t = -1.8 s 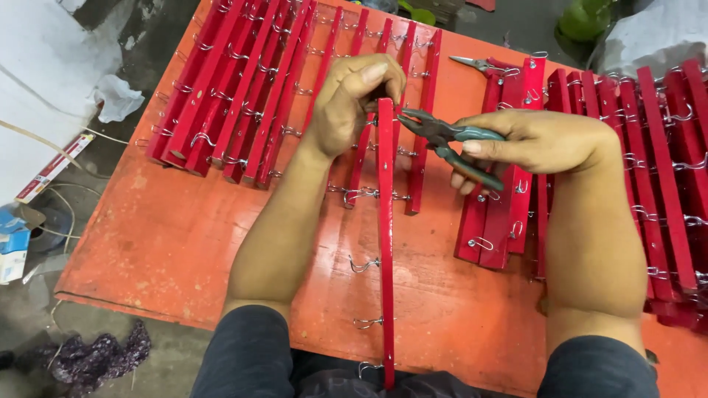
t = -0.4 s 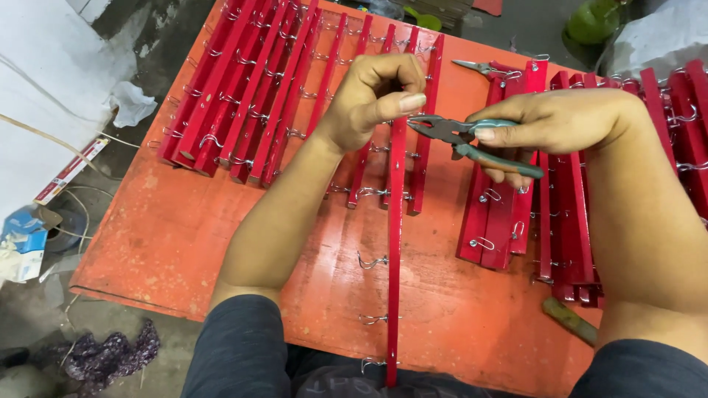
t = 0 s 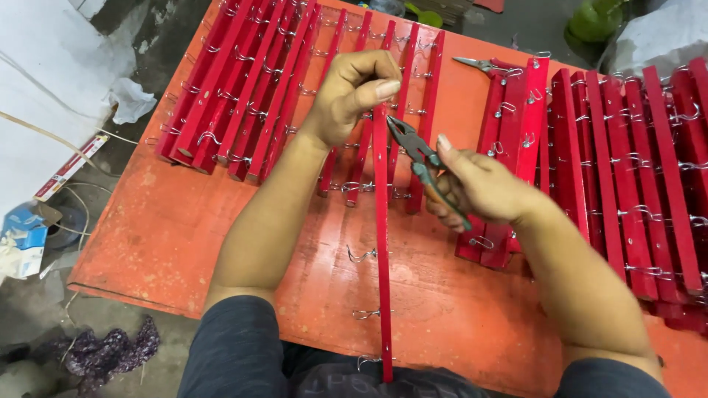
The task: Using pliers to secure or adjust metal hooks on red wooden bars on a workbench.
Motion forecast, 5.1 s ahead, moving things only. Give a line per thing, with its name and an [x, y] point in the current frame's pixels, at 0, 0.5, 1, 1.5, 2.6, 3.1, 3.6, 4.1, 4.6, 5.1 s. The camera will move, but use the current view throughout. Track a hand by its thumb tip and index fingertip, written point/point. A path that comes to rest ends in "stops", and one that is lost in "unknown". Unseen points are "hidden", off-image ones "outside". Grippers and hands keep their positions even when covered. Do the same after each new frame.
teal-handled combination pliers: [423, 164] [410, 162] [426, 110] [443, 62] [417, 68] [434, 121] [444, 177] [454, 168] [436, 169] [398, 176]
red wooden bar with metal hooks: [383, 238] [387, 233] [391, 233] [390, 191] [380, 201] [377, 210] [389, 222] [391, 214] [380, 203] [377, 188]
left hand: [395, 85]/[386, 97] [378, 57]/[397, 91] [374, 48]/[403, 80] [378, 77]/[394, 87] [341, 67]/[380, 61] [338, 74]/[389, 80] [392, 124]/[410, 99] [407, 120]/[427, 69] [395, 110]/[412, 57] [386, 91]/[391, 58]
right hand: [439, 139]/[445, 205] [422, 159]/[395, 180] [412, 125]/[405, 120] [406, 81]/[408, 78] [386, 92]/[399, 79] [435, 125]/[427, 136] [452, 186]/[428, 181] [460, 170]/[441, 180] [441, 147]/[436, 183] [400, 159]/[386, 192]

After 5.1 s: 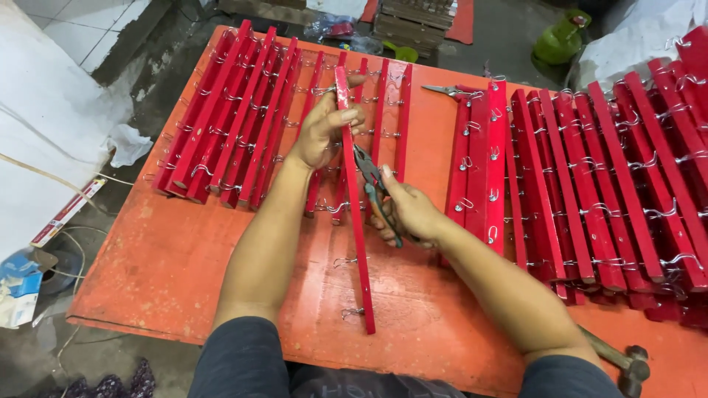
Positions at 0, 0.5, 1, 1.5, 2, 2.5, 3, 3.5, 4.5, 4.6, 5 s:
teal-handled combination pliers: [375, 190] [384, 164] [406, 114] [405, 114] [405, 116] [400, 122] [404, 121] [416, 145] [437, 171] stops
red wooden bar with metal hooks: [354, 201] [362, 192] [378, 148] [376, 144] [370, 150] [362, 157] [362, 149] [365, 150] [381, 151] stops
left hand: [354, 116]/[358, 88] [345, 79]/[364, 95] [359, 168]/[355, 125] [355, 158]/[360, 146] [308, 118]/[368, 107] [301, 111]/[378, 113] [346, 144]/[382, 105] [374, 152]/[390, 107] [386, 148]/[390, 127] [383, 146]/[388, 123] [383, 145]/[389, 114]
right hand: [375, 175]/[366, 206] [369, 188]/[368, 169] [380, 145]/[387, 126] [378, 145]/[385, 123] [373, 153]/[383, 122] [370, 164]/[383, 129] [370, 158]/[386, 130] [410, 154]/[402, 160] [440, 175]/[429, 180] stops

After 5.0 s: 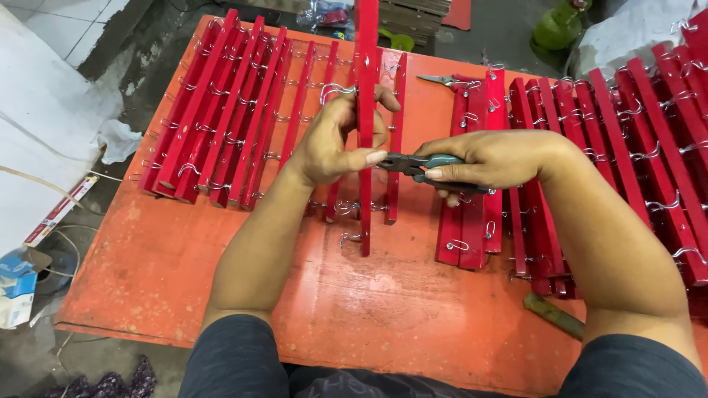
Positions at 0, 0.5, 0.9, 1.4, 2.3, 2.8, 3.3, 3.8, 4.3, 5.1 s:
teal-handled combination pliers: [429, 168] [387, 196] [379, 194] [384, 139] [417, 113] [417, 102] [418, 125] [407, 119] [391, 126] [376, 106]
red wooden bar with metal hooks: [365, 149] [354, 152] [351, 148] [341, 130] [394, 135] [380, 129] [360, 145] [366, 141] [352, 153] [342, 150]
left hand: [373, 144]/[380, 110] [364, 145]/[376, 99] [347, 123]/[362, 116] [286, 67]/[336, 68] [390, 160]/[395, 114] [373, 128]/[386, 91] [373, 122]/[362, 80] [374, 122]/[367, 83] [321, 99]/[326, 76] [300, 76]/[312, 90]
right hand: [430, 172]/[420, 179] [391, 175]/[384, 230] [378, 198]/[373, 214] [361, 172]/[368, 161] [444, 187]/[415, 117] [410, 143]/[382, 152] [396, 152]/[383, 128] [370, 147]/[384, 139] [351, 156]/[368, 144] [342, 149]/[355, 122]

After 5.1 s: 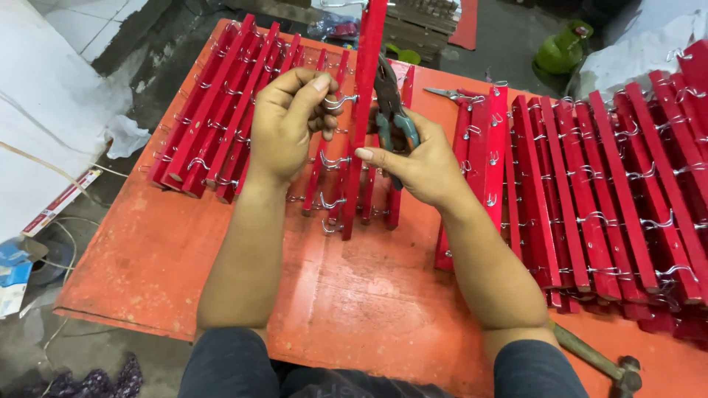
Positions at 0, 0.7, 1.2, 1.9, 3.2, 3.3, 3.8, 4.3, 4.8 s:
teal-handled combination pliers: [393, 113] [387, 105] [409, 122] [418, 116] [367, 144] [370, 141] [377, 127] [371, 138] [367, 146]
red wooden bar with metal hooks: [357, 153] [349, 156] [343, 160] [345, 162] [344, 156] [346, 156] [354, 148] [349, 154] [346, 157]
left hand: [323, 79]/[333, 94] [361, 104]/[358, 67] [364, 117]/[359, 78] [363, 124]/[363, 81] [364, 116]/[360, 74] [367, 113]/[363, 72] [380, 104]/[365, 59] outside/[314, 7] [352, 6]/[345, 14]
right hand: [358, 151]/[371, 127] [365, 139]/[375, 125] [412, 134]/[405, 135] [419, 130]/[406, 118] [375, 135]/[372, 177] [369, 142]/[369, 176] [348, 161]/[365, 153] [343, 173]/[373, 168] [338, 178]/[374, 173]

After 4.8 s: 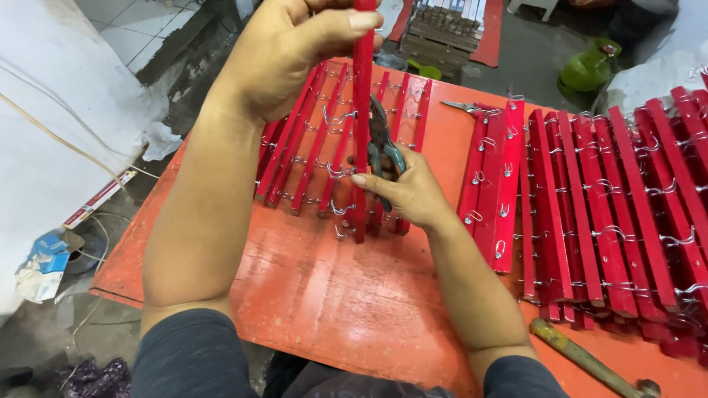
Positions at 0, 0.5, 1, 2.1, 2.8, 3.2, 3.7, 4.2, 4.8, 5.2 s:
teal-handled combination pliers: [382, 149] [422, 127] [452, 81] [377, 115] [391, 174] [392, 154] [404, 99] [365, 92] [337, 91] [336, 98]
red wooden bar with metal hooks: [361, 157] [358, 162] [362, 164] [352, 155] [347, 145] [323, 136] [361, 137] [344, 132] [322, 119] [320, 120]
left hand: [370, 21]/[364, 28] [391, 75]/[375, 27] [399, 80]/[388, 37] [376, 64]/[357, 42] unknown
right hand: [354, 178]/[388, 176] [424, 147]/[421, 153] [462, 103]/[455, 100] [398, 95]/[378, 158] [379, 211]/[390, 202] [380, 182]/[388, 168] [380, 103]/[387, 95] [353, 96]/[360, 82] [321, 101]/[337, 83] [319, 108]/[333, 93]

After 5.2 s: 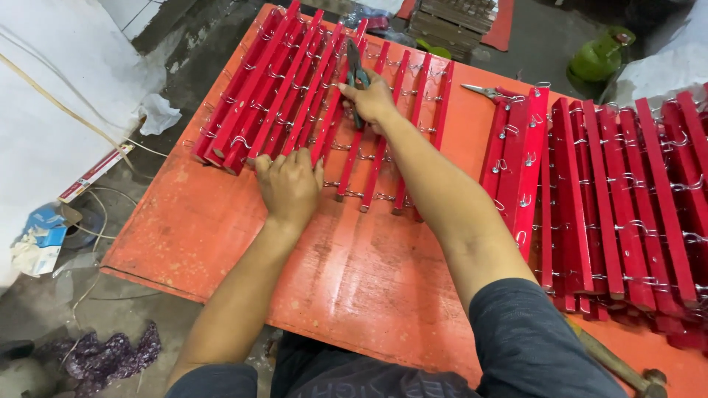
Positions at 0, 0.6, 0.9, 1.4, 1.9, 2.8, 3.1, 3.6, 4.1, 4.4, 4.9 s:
teal-handled combination pliers: [356, 76] [377, 86] [448, 100] [581, 174] [613, 198] [598, 190] [609, 191] [619, 187] [614, 184] [667, 137] [529, 102]
red wooden bar with metal hooks: hidden [579, 187] [579, 187] [579, 187] [579, 191] [589, 192] [591, 193] [613, 186] [603, 177] [550, 149] [471, 155]
left hand: [317, 162]/[307, 166] [326, 161]/[310, 160] [403, 166]/[386, 165] [540, 212]/[535, 203] [592, 193]/[565, 185] [591, 182]/[581, 187] [601, 184]/[588, 179] [621, 187]/[612, 186] [599, 164]/[574, 177] [544, 148]/[520, 167] [457, 162]/[470, 170]
right hand: [339, 86]/[352, 71] [361, 101]/[372, 97] [434, 116]/[440, 119] [574, 196]/[587, 190] [609, 216]/[624, 213] [599, 219]/[610, 205] [623, 212]/[627, 204] [629, 209]/[643, 200] [587, 204]/[612, 194] [631, 140]/[621, 151] [505, 97]/[494, 106]

